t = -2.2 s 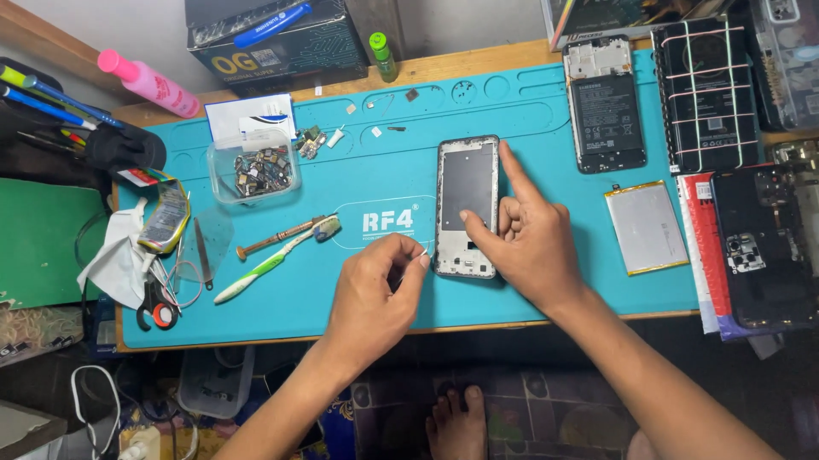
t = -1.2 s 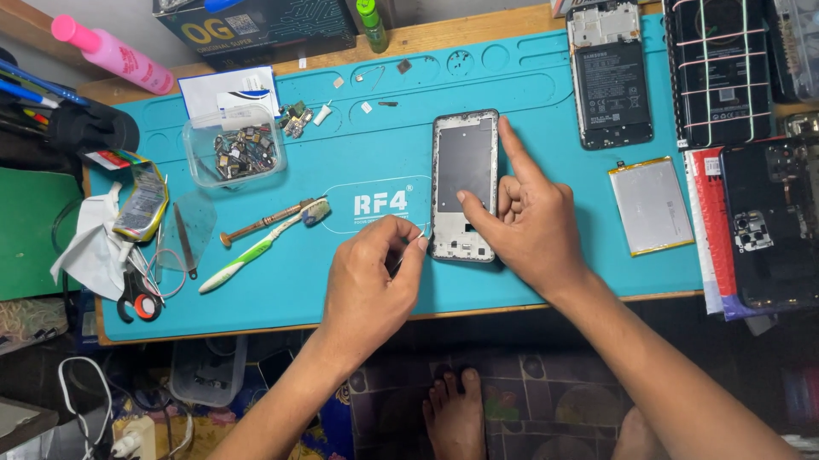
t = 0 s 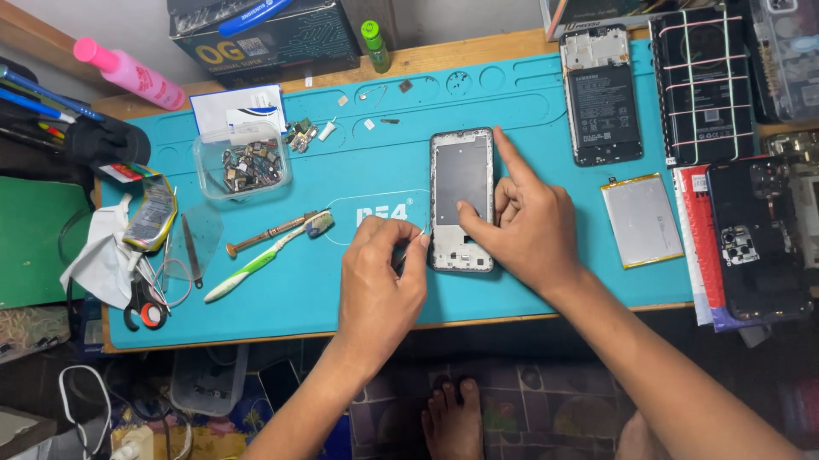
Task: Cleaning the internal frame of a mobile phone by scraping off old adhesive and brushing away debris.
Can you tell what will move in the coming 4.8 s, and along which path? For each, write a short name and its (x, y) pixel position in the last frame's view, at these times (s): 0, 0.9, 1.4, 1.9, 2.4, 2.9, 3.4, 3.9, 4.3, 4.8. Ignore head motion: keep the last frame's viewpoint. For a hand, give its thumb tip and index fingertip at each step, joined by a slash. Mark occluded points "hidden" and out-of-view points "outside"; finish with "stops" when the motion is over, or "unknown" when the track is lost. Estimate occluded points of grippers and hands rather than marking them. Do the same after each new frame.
thin metal scraping tool: (409, 244) (410, 235) (411, 238) (413, 204) (411, 212) (412, 173) (413, 178) (405, 165) (407, 176) (409, 169)
left hand: (421, 238)/(422, 245) (418, 229)/(420, 239) (420, 234)/(421, 243) (421, 200)/(418, 210) (420, 208)/(419, 221) (420, 168)/(419, 182) (422, 173)/(418, 185) (414, 160)/(411, 171) (413, 170)/(418, 178) (415, 167)/(420, 175)

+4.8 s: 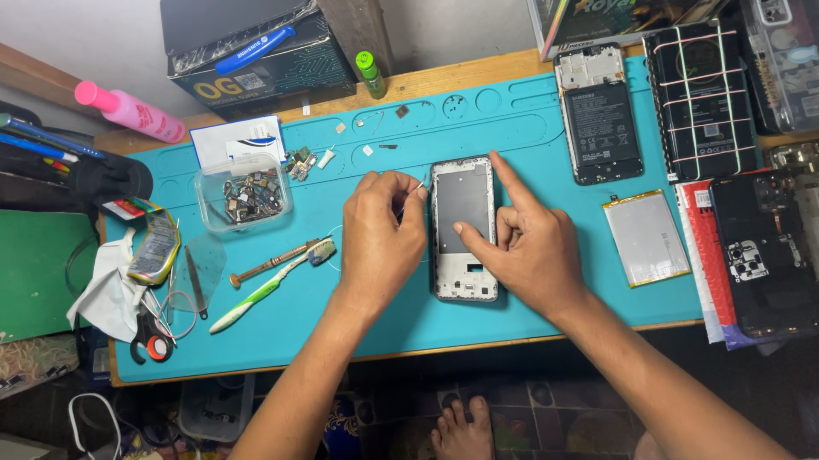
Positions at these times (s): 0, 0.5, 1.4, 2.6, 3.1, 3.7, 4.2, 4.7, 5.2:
thin metal scraping tool: (409, 195) (411, 189) (419, 177) (408, 178) (410, 181) stops
left hand: (415, 193)/(420, 200) (415, 186)/(418, 194) (429, 170)/(431, 177) (416, 175)/(418, 181) (422, 176)/(422, 182) (428, 181)/(427, 190) stops

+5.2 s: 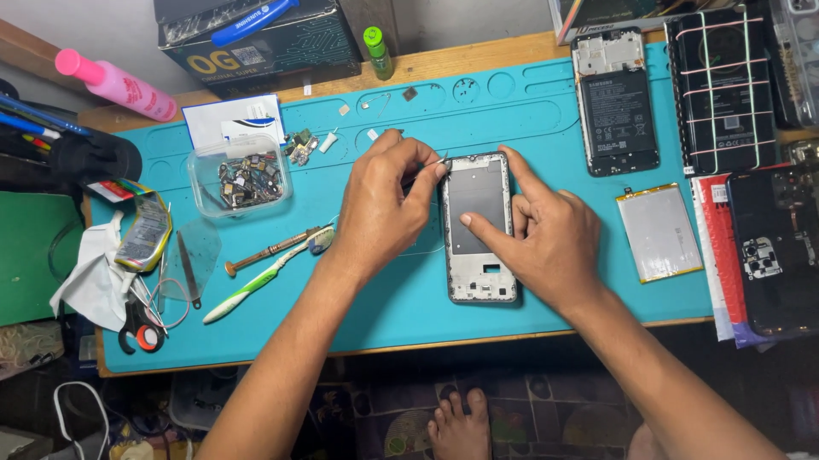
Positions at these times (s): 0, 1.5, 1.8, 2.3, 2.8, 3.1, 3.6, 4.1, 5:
thin metal scraping tool: (425, 171) (420, 172) (424, 169) (430, 149) (423, 148) (430, 149) (431, 148) (429, 147) (419, 149)
left hand: (437, 166)/(432, 179) (436, 166)/(430, 180) (445, 161)/(438, 177) (448, 154)/(439, 173) (445, 152)/(432, 170) (453, 153)/(444, 168) (453, 153)/(443, 169) (451, 151)/(439, 168) (443, 153)/(420, 170)

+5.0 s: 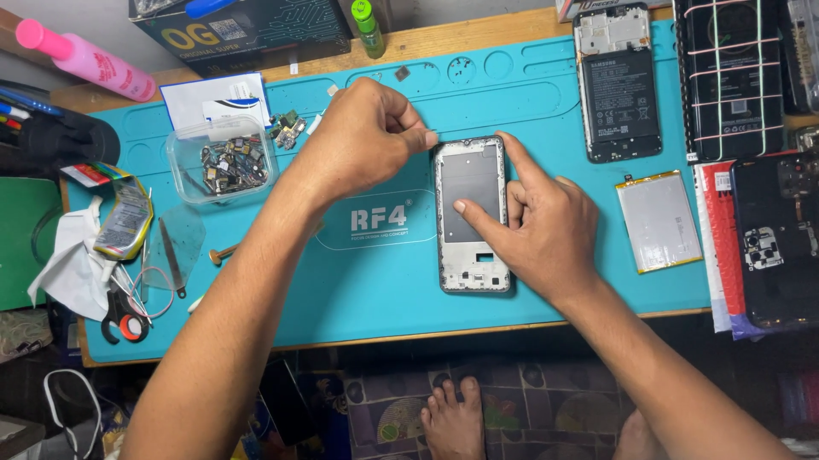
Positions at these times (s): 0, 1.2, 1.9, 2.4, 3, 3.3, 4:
thin metal scraping tool: (412, 133) (423, 139) (424, 142) (424, 142) (407, 148) (407, 160) (412, 156)
left hand: (437, 137)/(413, 156) (444, 137)/(435, 160) (446, 140)/(432, 163) (447, 138)/(434, 163) (428, 141)/(408, 171) (425, 153)/(412, 182) (430, 146)/(416, 170)

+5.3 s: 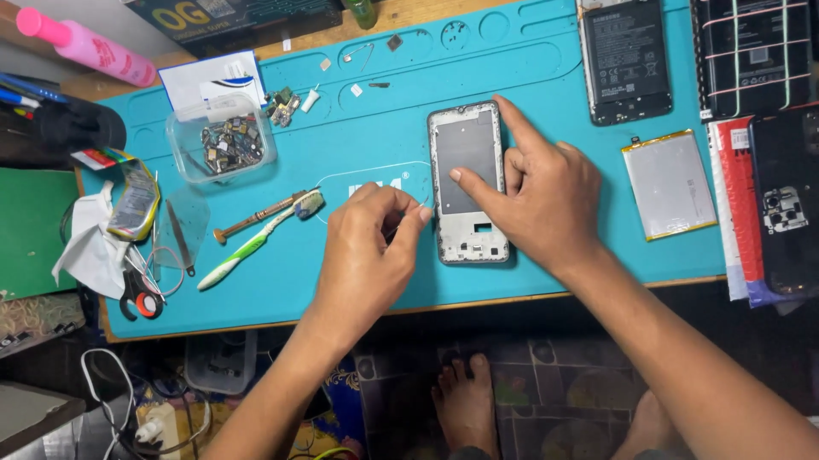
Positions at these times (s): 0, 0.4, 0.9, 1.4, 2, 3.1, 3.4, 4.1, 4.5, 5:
thin metal scraping tool: (409, 217) (410, 216) (411, 247) (409, 270) (412, 266) (414, 263) (411, 261) (413, 225) (411, 222) (413, 217)
left hand: (422, 209)/(417, 227) (423, 206)/(415, 226) (426, 237)/(422, 253) (421, 262)/(422, 274) (422, 260)/(422, 273) (422, 259)/(425, 277) (421, 254)/(420, 276) (422, 222)/(415, 239) (422, 217)/(418, 233) (421, 212)/(417, 226)

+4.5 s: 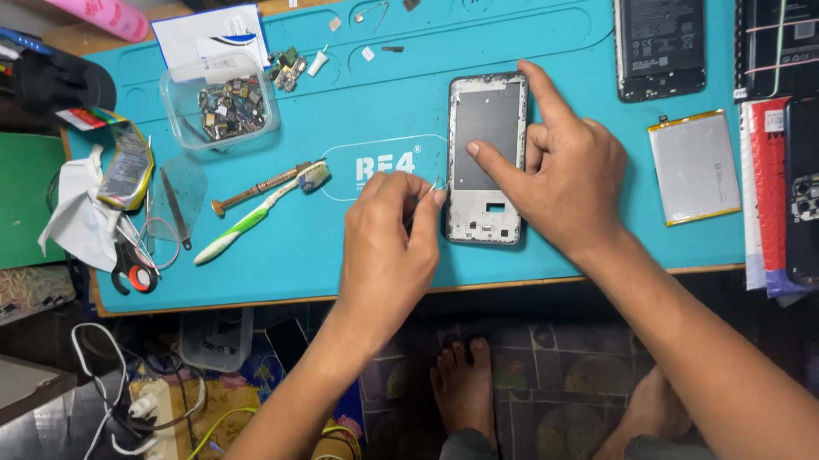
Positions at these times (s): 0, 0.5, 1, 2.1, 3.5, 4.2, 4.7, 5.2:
thin metal scraping tool: (424, 198) (426, 193) (426, 154) (429, 78) (420, 90) (425, 98) (430, 96) (431, 101)
left hand: (436, 193)/(431, 210) (435, 188)/(429, 202) (436, 151)/(429, 168) (453, 77)/(439, 103) (437, 83)/(422, 112) (431, 93)/(427, 110) (445, 87)/(431, 108) (446, 88)/(440, 100)

